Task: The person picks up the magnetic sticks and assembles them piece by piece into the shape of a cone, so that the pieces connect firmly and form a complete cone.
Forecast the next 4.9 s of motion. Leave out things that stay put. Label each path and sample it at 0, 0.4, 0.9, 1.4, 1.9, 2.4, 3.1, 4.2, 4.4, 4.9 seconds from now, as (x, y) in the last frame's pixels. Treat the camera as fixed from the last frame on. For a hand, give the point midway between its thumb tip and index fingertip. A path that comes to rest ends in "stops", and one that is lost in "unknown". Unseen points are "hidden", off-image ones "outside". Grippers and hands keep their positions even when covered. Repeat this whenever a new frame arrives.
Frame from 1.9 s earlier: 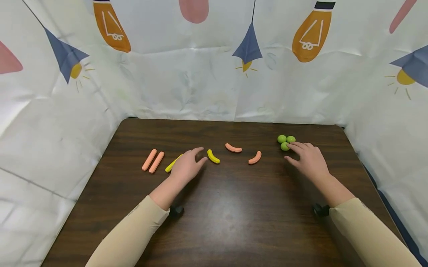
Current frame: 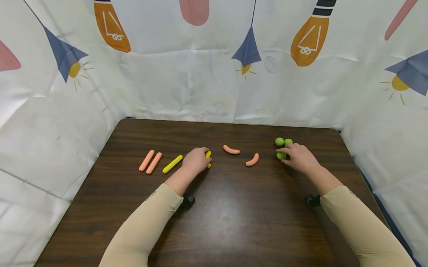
curved yellow magnetic stick: (208, 158) (207, 157) (208, 160) (211, 164) (215, 170) (218, 172) (216, 171) stops
green magnetic ball: (281, 155) (281, 156) (278, 158) (259, 166) (236, 170) (229, 169) (226, 168) stops
left hand: (203, 155) (202, 156) (202, 159) (206, 165) (210, 171) (213, 172) (210, 173) stops
right hand: (275, 158) (275, 159) (272, 161) (253, 169) (229, 173) (221, 171) (218, 169) (249, 163) (253, 163) (249, 165)

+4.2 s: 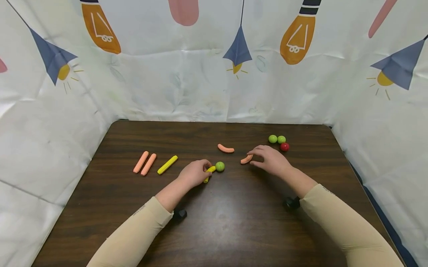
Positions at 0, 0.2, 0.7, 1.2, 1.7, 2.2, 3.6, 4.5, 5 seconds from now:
curved pink magnetic stick: (247, 159) (247, 159) (246, 159) (244, 161) (244, 159) (234, 163) stops
right hand: (244, 161) (247, 160) (244, 163) (240, 163) (238, 162) (228, 165) (223, 168) (222, 164) (238, 155)

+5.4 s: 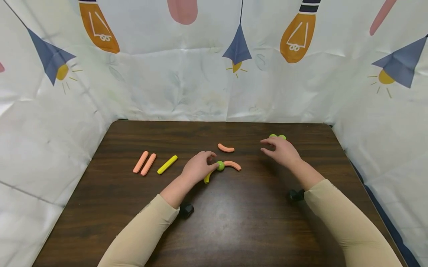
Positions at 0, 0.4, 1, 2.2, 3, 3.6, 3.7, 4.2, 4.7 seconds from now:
curved yellow magnetic stick: (207, 177) (207, 177) hidden (210, 186) (208, 190) stops
green magnetic ball: (220, 166) (220, 166) hidden hidden (214, 176) stops
curved pink magnetic stick: (233, 164) (233, 164) (236, 166) (233, 164) (224, 164) stops
green magnetic ball: (273, 136) (273, 136) (273, 138) (264, 142) (246, 158) (239, 159) (238, 159) (233, 163) (233, 163)
left hand: (211, 162) (221, 162) (231, 166) (228, 165) (218, 166) stops
right hand: (256, 147) (267, 141) (266, 138) (259, 144) (241, 160) (232, 162) (231, 162) (227, 165) (227, 165)

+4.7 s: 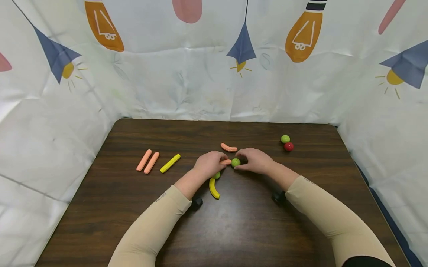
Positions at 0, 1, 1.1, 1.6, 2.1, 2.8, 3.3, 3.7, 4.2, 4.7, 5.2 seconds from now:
curved pink magnetic stick: (229, 148) (229, 148) (229, 148) (229, 148) (227, 148) (227, 147) (233, 146) (242, 151) (245, 160) stops
right hand: (230, 165) (228, 161) (228, 159) (226, 151) (220, 151) (220, 149) (227, 148) (237, 153) (239, 162) (236, 163) (234, 163)

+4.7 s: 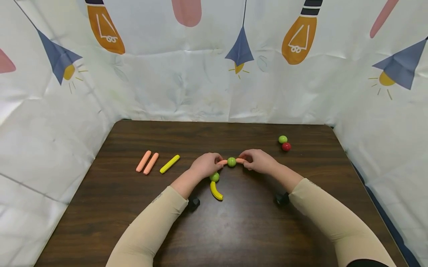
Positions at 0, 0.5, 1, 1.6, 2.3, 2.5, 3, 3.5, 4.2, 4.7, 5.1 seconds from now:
curved yellow magnetic stick: (215, 191) (218, 194) (222, 195) (222, 195) (230, 197) (238, 197) (249, 192) stops
green magnetic ball: (215, 177) (217, 179) (218, 181) (218, 180) (222, 184) (226, 188) (235, 189) stops
curved pink magnetic stick: (222, 162) (222, 164) (222, 165) (217, 173) (217, 175) (219, 178) (223, 183) stops
green magnetic ball: (231, 162) (231, 162) (231, 161) (231, 161) (227, 159) (225, 161) (222, 166) (223, 169) stops
curved pink magnetic stick: (241, 161) (241, 161) (240, 161) (244, 162) (240, 159) (235, 157) (228, 157) stops
left hand: (217, 165) (217, 166) (217, 167) (228, 159) (226, 161) (224, 161) (221, 164) (221, 158) (225, 158) stops
right hand: (235, 163) (233, 163) (232, 163) (244, 167) (239, 164) (234, 160) (227, 158) (237, 149) (276, 135) stops

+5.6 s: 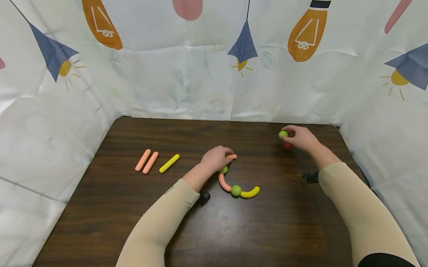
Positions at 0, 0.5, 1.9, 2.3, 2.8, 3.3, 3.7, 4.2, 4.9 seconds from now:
curved yellow magnetic stick: (251, 194) (251, 194) (250, 198) (250, 195) (248, 185) (247, 185) (248, 182) (248, 178) (248, 176)
curved pink magnetic stick: (231, 156) (231, 157) (232, 158) (229, 157) (222, 153) (220, 154) (223, 158) (228, 162) (227, 162)
green magnetic ball: (283, 135) (270, 142) (241, 159) (239, 157) (231, 152) (229, 152) (233, 157) (237, 163) (237, 163)
left hand: (227, 157) (226, 158) (228, 160) (225, 158) (216, 154) (215, 155) (219, 160) (223, 164) (222, 164)
right hand: (276, 134) (265, 143) (234, 159) (238, 159) (245, 171) (242, 184) (242, 181) (241, 176) (244, 172)

